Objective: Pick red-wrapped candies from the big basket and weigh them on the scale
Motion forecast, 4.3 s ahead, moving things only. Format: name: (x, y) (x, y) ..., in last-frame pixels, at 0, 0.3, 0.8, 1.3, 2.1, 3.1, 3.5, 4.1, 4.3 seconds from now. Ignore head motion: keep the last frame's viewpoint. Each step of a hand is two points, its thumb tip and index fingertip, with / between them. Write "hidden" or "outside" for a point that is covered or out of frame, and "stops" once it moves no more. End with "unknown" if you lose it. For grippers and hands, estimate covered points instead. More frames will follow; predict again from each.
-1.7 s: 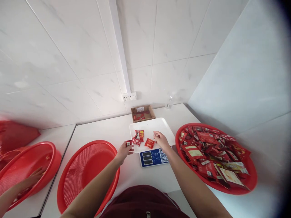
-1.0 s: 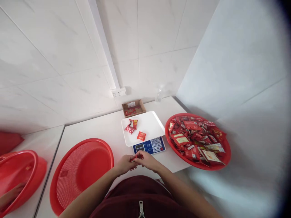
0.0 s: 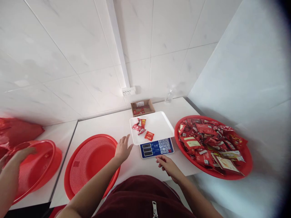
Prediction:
red plastic colander basket: (92, 167) (93, 162) (102, 145) stops
red candy with white pattern: (136, 127) (136, 127) (136, 127) (136, 127) (136, 127) (112, 138) (104, 156) stops
red and yellow candy packet: (142, 123) (142, 123) (142, 123) (142, 123) (142, 123) (115, 132) (109, 143) stops
dark red candy with white logo: hidden hidden hidden hidden (162, 146) (158, 144) (146, 122) stops
left hand: (132, 144)/(129, 135) (121, 156)/(119, 143) (142, 139)/(144, 135) (144, 134)/(144, 130) (123, 137)/(120, 131) (115, 140)/(116, 135) (122, 146)/(121, 140) (128, 148)/(126, 142) (129, 149)/(127, 143)
right hand: (157, 158)/(155, 159) (159, 159)/(157, 159) (148, 138)/(147, 134) (148, 135)/(147, 133) (157, 146)/(157, 143) (155, 136)/(155, 135) (169, 129)/(172, 121) (208, 137)/(212, 130) (184, 144)/(184, 135)

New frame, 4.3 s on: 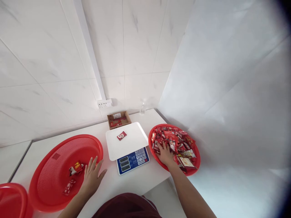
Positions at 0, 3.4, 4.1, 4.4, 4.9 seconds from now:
red candy with white lettering: hidden (137, 145) (129, 147) (125, 148) (125, 148)
right hand: (157, 152)/(157, 143) (136, 137)/(136, 138) (131, 139)/(131, 140) (134, 141)/(134, 139) (121, 179)/(119, 168)

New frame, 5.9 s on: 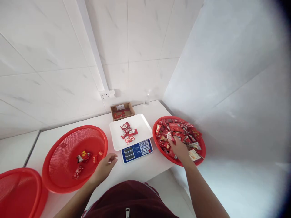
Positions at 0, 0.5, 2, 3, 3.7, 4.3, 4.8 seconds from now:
red plastic colander basket: (75, 158) (75, 158) (63, 135) (20, 151) (24, 165) stops
red and yellow candy packet: (84, 156) (84, 156) (71, 137) (38, 152) (37, 159) stops
dark red candy with white logo: (125, 126) (125, 126) (125, 126) (125, 126) (127, 126) (129, 131) (101, 167)
red candy with white lettering: (130, 139) (129, 141) (135, 135) (135, 136) (102, 159) stops
red candy with white label: (133, 132) (131, 134) hidden hidden hidden (86, 174) (86, 174)
left hand: (117, 159)/(117, 157) (101, 169)/(102, 156) (66, 165)/(65, 156) (57, 154)/(51, 156) (84, 163)/(79, 156) (106, 182)/(107, 169) (106, 185)/(108, 170)
right hand: (170, 140)/(170, 139) (128, 141)/(129, 131) (132, 128)/(134, 130) (131, 129)/(132, 133) (119, 133)/(116, 127) (130, 133)/(128, 132) (111, 161)/(110, 151)

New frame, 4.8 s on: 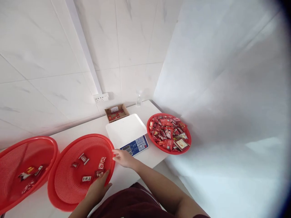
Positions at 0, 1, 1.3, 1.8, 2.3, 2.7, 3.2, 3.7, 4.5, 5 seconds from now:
small orange-red candy: hidden (159, 142) (151, 148) (126, 141) (122, 135) stops
large red packet with cream label: hidden hidden hidden hidden (151, 124) (130, 127) stops
small red and white candy: hidden hidden hidden hidden hidden hidden hidden hidden (160, 131) (130, 134)
left hand: (109, 184)/(108, 170) (156, 158)/(156, 150) (157, 143)/(156, 147) (128, 132)/(128, 134) (126, 154)/(127, 150) (112, 163)/(119, 154) (120, 154)/(122, 150) (129, 154)/(131, 150) (108, 168)/(116, 160) (102, 168)/(114, 163)
right hand: (112, 159)/(110, 151) (163, 138)/(160, 137) (155, 143)/(151, 144) (158, 139)/(157, 133) (152, 129)/(149, 126) (154, 134)/(153, 128) (160, 137)/(156, 133) (156, 138)/(150, 130) (158, 131)/(157, 130) (131, 131)/(133, 130)

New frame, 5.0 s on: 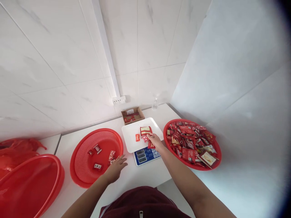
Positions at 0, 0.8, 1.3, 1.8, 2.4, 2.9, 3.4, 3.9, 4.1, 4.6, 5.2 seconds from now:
small red and white candy: (145, 138) (140, 143) stops
red candy packet: hidden hidden hidden hidden hidden (175, 142) (153, 134) (147, 135) stops
left hand: (117, 168)/(128, 166) (118, 173)/(126, 169) (117, 174)/(124, 170) (117, 175)/(124, 171) (131, 169)/(137, 167) (139, 167)/(143, 164) (130, 167)/(134, 164) (121, 171)/(124, 167) (118, 169)/(120, 162) (119, 171)/(120, 160) (119, 169)/(120, 159)
right hand: (147, 135)/(148, 134) (148, 135)/(152, 132) (146, 141)/(147, 138) (140, 147)/(139, 142) (173, 147)/(172, 145) (174, 144)/(173, 145) (151, 134)/(153, 128) (160, 133)/(159, 130) (182, 146)/(182, 144) (179, 147)/(179, 147) (171, 144)/(168, 140)

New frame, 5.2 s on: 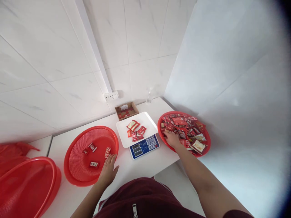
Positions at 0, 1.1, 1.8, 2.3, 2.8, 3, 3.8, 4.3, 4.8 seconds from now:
red plastic colander basket: (26, 189) (26, 189) (26, 189) (26, 189) (1, 194) (30, 165) (80, 148) (91, 148) (91, 148)
red plastic colander basket: (91, 156) (91, 156) (91, 156) (91, 156) (77, 184) (68, 200) (25, 195) stops
dark red candy with white logo: (109, 159) (109, 159) (109, 159) (109, 159) (82, 197) hidden hidden hidden hidden
red candy with white lettering: (108, 152) (108, 152) (108, 152) (108, 152) (92, 189) hidden hidden hidden hidden
red candy with white label: (94, 164) (94, 164) (94, 164) (94, 164) (74, 180) (66, 194) (52, 188) stops
dark red candy with white stripe: (93, 147) (93, 147) (93, 147) (93, 147) (89, 159) (90, 180) hidden hidden hidden
left hand: (116, 165)/(116, 155) (108, 166)/(114, 156) (118, 161)/(122, 154) (90, 164)/(83, 155) (54, 177)/(50, 175) (51, 181)/(52, 172) (101, 155)/(103, 151) (134, 140)/(129, 130) (138, 133)/(136, 126)
right hand: (164, 136)/(162, 133) (164, 142)/(163, 137) (167, 146)/(166, 139) stops

